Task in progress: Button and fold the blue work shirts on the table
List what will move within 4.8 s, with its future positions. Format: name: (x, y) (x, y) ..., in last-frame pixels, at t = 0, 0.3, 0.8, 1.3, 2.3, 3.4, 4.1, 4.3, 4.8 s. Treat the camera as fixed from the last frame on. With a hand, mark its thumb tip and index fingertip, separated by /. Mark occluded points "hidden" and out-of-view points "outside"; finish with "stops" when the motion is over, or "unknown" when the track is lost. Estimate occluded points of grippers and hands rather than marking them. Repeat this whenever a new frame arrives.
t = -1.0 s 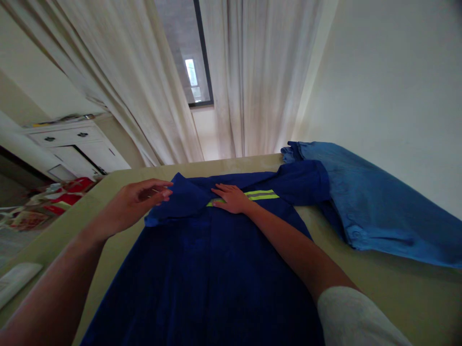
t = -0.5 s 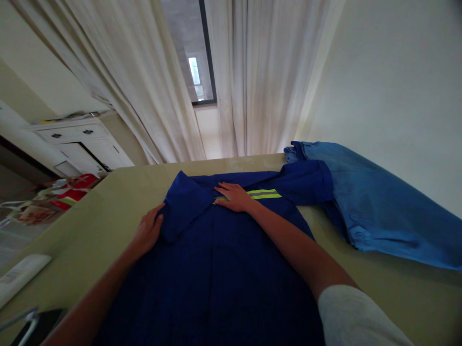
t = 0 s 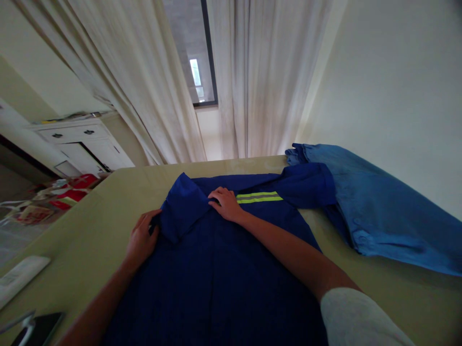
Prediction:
royal blue work shirt with reflective stripes: (217, 255) (217, 257) (217, 258) (222, 251) (231, 241) (232, 244) (235, 248) stops
left hand: (158, 225)/(161, 213) (149, 223)/(152, 220) (146, 225)/(152, 220) (201, 184)/(196, 177) (221, 183)/(220, 175) (247, 169)/(252, 175) (246, 183)/(247, 179) (255, 185)/(257, 177) (257, 187)/(258, 178)
right hand: (209, 203)/(208, 198) (213, 207)/(218, 209) (213, 206)/(219, 211) (209, 211)/(212, 208) (314, 179)/(324, 182) (269, 210)/(269, 206) (254, 201)/(260, 185) stops

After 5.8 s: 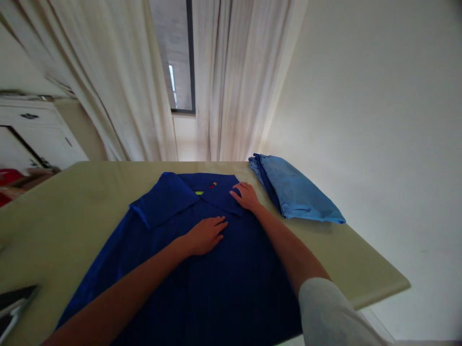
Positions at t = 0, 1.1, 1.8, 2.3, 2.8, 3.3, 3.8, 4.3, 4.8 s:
royal blue work shirt with reflective stripes: (199, 250) (186, 269) (188, 283) (196, 295) (197, 216) (192, 228) (198, 268) (197, 260) (197, 268)
left hand: (221, 235)/(228, 224) outside/(136, 318) outside outside/(86, 317) (126, 220)/(118, 216) (93, 290)/(94, 277) (126, 244)/(124, 242) (149, 219)/(145, 209) (162, 227)/(161, 222)
right hand: (231, 193)/(233, 189) (234, 219)/(237, 211) (302, 339)/(280, 319) (321, 259)/(309, 252) (263, 193)/(271, 190) (271, 231)/(270, 221) (268, 228)/(274, 232) (249, 208)/(250, 195) (236, 225)/(232, 215)

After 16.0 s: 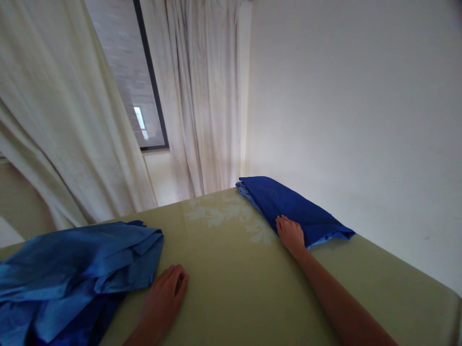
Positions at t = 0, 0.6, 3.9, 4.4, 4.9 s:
royal blue work shirt: (296, 209) (297, 210) hidden (151, 216) (151, 216)
light blue work shirt: (328, 238) (328, 238) hidden (58, 311) (58, 311)
navy work shirt: hidden hidden (260, 205) (260, 205) (291, 206)
right hand: (279, 221)/(276, 219) (281, 219)/(279, 222) (226, 171)/(233, 176) (279, 217)/(276, 217) (280, 216)/(277, 216)

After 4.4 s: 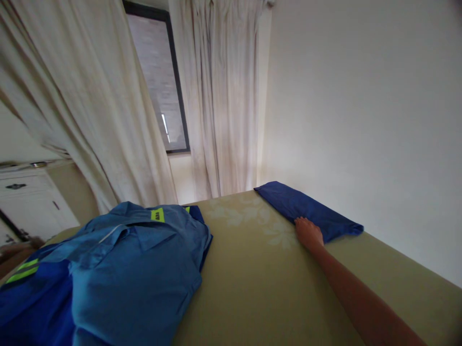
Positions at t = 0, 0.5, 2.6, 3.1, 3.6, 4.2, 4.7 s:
navy work shirt: (307, 210) (309, 212) (255, 263) (269, 315) outside outside outside
right hand: (298, 223)/(295, 223) (300, 221)/(297, 221) (351, 253)/(342, 254) (364, 344)/(341, 312) outside (274, 241)/(265, 235) (422, 279)/(406, 260)

